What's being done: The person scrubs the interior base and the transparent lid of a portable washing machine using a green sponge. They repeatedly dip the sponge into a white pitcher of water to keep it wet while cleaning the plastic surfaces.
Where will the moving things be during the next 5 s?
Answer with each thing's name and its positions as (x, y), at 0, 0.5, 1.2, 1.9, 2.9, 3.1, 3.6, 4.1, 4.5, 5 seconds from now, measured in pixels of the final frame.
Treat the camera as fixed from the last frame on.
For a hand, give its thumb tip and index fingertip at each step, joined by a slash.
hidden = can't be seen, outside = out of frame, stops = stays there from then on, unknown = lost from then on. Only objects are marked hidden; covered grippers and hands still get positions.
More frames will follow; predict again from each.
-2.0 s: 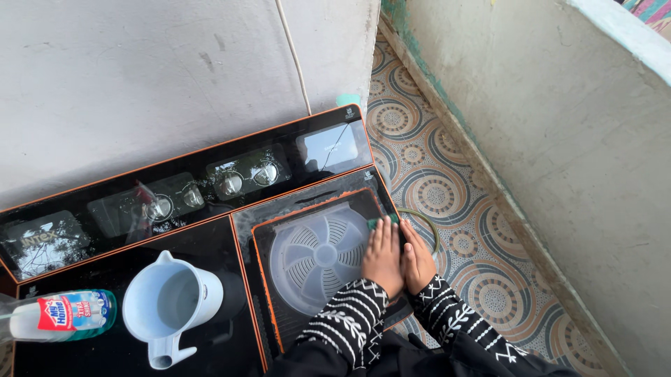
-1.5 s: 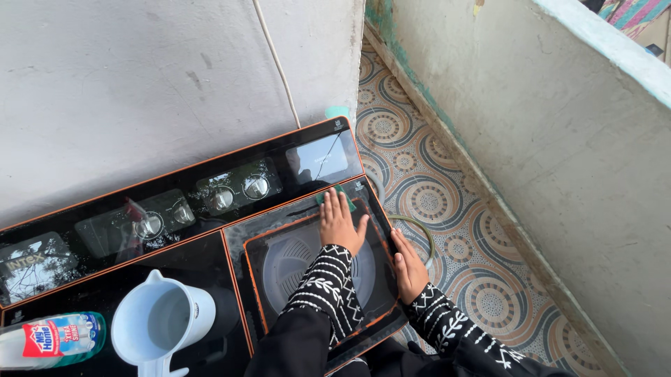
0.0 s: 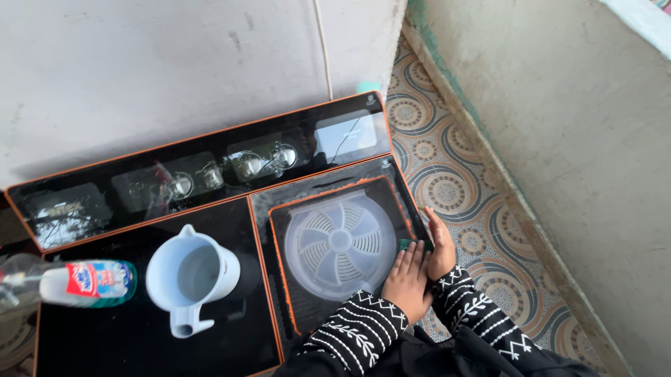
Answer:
green scrub sponge: (407, 246) (310, 262) (343, 275) (324, 302) (384, 268) (366, 284) (322, 320) (406, 266) (409, 249) (393, 209)
left hand: (430, 290)/(424, 250) (346, 284)/(314, 255) (382, 301)/(346, 268) (362, 329)/(328, 294) (425, 296)/(389, 258) (406, 312)/(372, 275) (371, 345)/(327, 315) (450, 313)/(420, 266) (458, 295)/(425, 245) (437, 251)/(401, 203)
right hand: (443, 228)/(427, 208) (439, 228)/(427, 212) (434, 228)/(426, 213) (431, 226)/(423, 213) (422, 229)/(422, 212) (423, 228)/(422, 213) (425, 225)/(422, 212) (440, 220)/(423, 212) (445, 221)/(426, 211) (435, 220)/(422, 211)

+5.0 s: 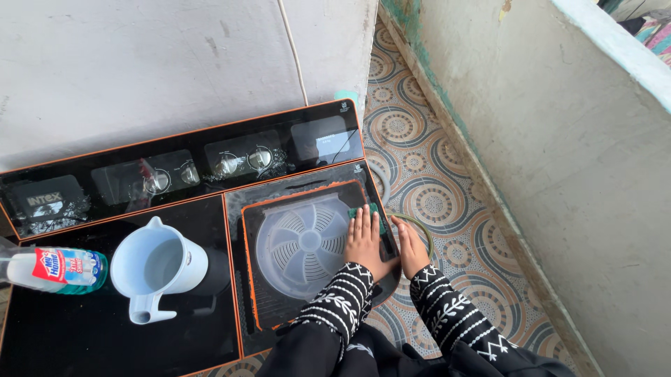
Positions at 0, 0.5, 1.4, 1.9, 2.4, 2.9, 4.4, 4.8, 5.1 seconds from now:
green scrub sponge: (364, 214) (368, 185) (279, 188) (284, 214) (317, 266) (304, 287) (298, 256) (292, 206) (271, 165)
orange-framed transparent washing machine lid: (308, 251) (308, 251) (308, 251) (308, 251) (308, 251) (308, 251) (305, 239) (291, 202) (278, 180)
left hand: (403, 256)/(372, 209) (390, 221)/(377, 182) (301, 210)/(279, 181) (314, 236)/(290, 208) (348, 297)/(322, 259) (338, 335)/(311, 281) (321, 296)/(305, 246) (299, 228)/(291, 197) (285, 177)/(277, 155)
right hand: (403, 226)/(393, 218) (391, 234)/(394, 217) (388, 235)/(393, 216) (386, 235)/(391, 216) (377, 244)/(391, 220) (331, 316)/(336, 268) (321, 300)/(319, 253) (307, 225)/(309, 198) (291, 169)/(312, 162)

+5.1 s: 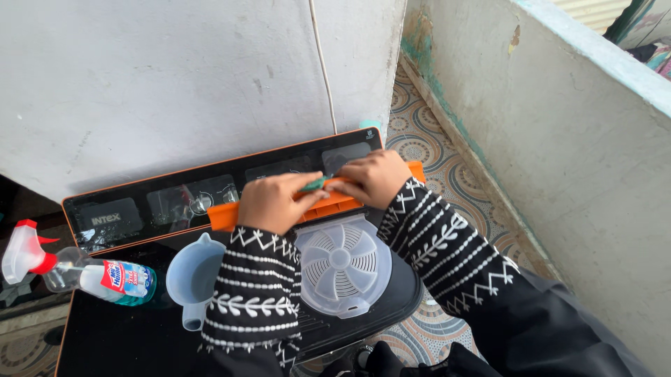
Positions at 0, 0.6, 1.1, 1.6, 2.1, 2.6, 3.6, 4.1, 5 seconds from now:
green scrub sponge: (315, 184) (295, 138) (302, 126) (285, 121) (238, 184) (199, 256) (220, 281) (230, 292) (199, 295)
orange-framed transparent washing machine lid: (317, 199) (312, 171) (313, 171) (311, 173) (313, 181) stops
white plastic pitcher: (195, 275) (195, 275) (195, 275) (195, 275) (195, 275) (212, 281) (259, 272) (231, 285) (214, 292)
left hand: (327, 195)/(319, 176) (310, 144)/(305, 132) (301, 133)/(303, 114) (288, 128)/(283, 109) (237, 183)/(230, 172) (179, 261)/(173, 246) (233, 269)/(229, 263) (205, 274)/(204, 268) (184, 279)/(179, 273)
right hand: (332, 188)/(348, 183) (321, 130)/(337, 135) (319, 114)/(331, 114) (301, 135)/(300, 107) (257, 192)/(260, 178) (219, 254)/(210, 246) (266, 297)/(249, 280) (235, 299)/(219, 282) (198, 296)/(207, 280)

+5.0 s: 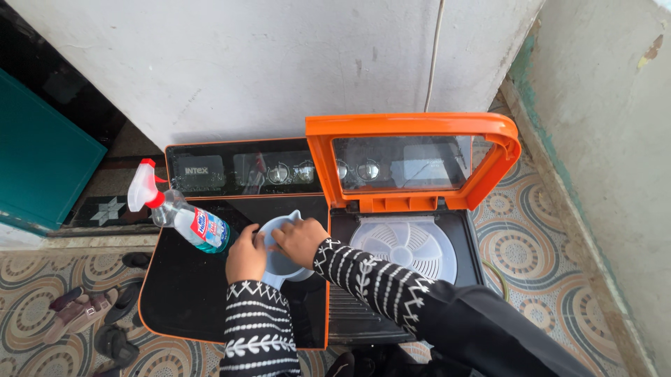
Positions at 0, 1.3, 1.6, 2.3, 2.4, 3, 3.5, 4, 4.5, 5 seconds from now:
green scrub sponge: (274, 248) hidden hidden hidden (328, 185) (310, 152) (325, 186) (315, 169) (307, 153) (321, 172)
white plastic pitcher: (283, 249) (241, 241) stops
left hand: (261, 231)/(256, 225) (320, 158)/(315, 133) (333, 126)/(337, 109) (332, 126)/(338, 108) (332, 126)/(338, 107) (326, 116)/(336, 111) (325, 112)/(336, 111) (322, 111)/(334, 110) (317, 105)/(328, 107) (315, 108)/(327, 111)
right hand: (273, 249)/(282, 236) (321, 192)/(321, 176) (330, 196)/(326, 181) (320, 190)/(327, 166) (325, 200)/(329, 178) (310, 167)/(318, 132) (324, 210)/(329, 177) (319, 188)/(315, 161) (307, 168)/(309, 133) (318, 201)/(318, 167)

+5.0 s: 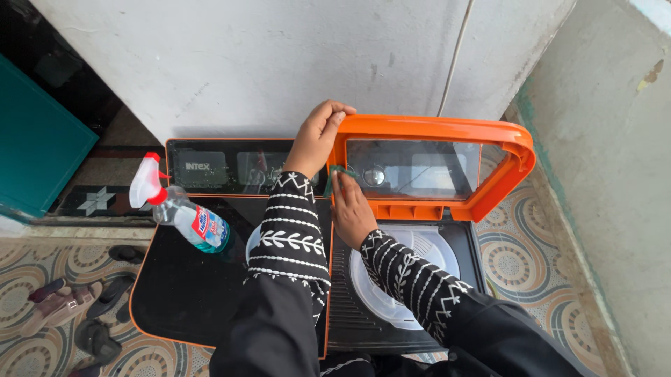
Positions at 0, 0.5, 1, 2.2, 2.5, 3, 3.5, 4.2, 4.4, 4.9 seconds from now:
green scrub sponge: (338, 177) (332, 159) (337, 204) (337, 173) (337, 151) (330, 171) (342, 144) (342, 145) (343, 142) (352, 145)
right hand: (333, 206)/(336, 171) (343, 168)/(334, 145) (340, 224)/(340, 193) (320, 190)/(341, 160) (332, 165)/(339, 136) (331, 194)/(336, 162) (324, 178)/(332, 139) (318, 178)/(350, 137) (323, 176)/(352, 137) (334, 171)/(358, 140)

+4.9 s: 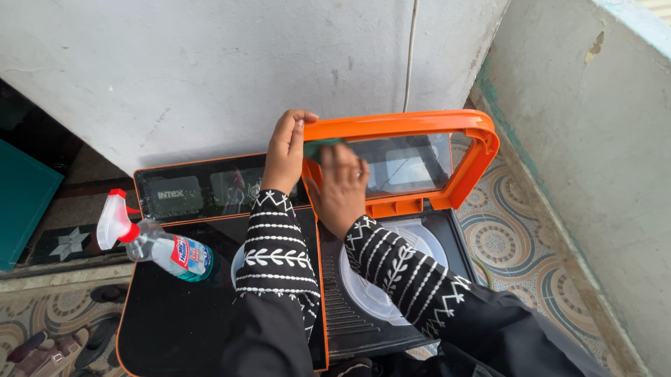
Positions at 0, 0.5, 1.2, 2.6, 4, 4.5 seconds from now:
green scrub sponge: (321, 150) (337, 147) (315, 150) (412, 141) (314, 164) (383, 158)
right hand: (307, 178)/(326, 145) (344, 174)/(352, 137) (321, 173)/(326, 139) (409, 146)/(419, 131) (318, 182)/(315, 163) (382, 165)/(389, 157)

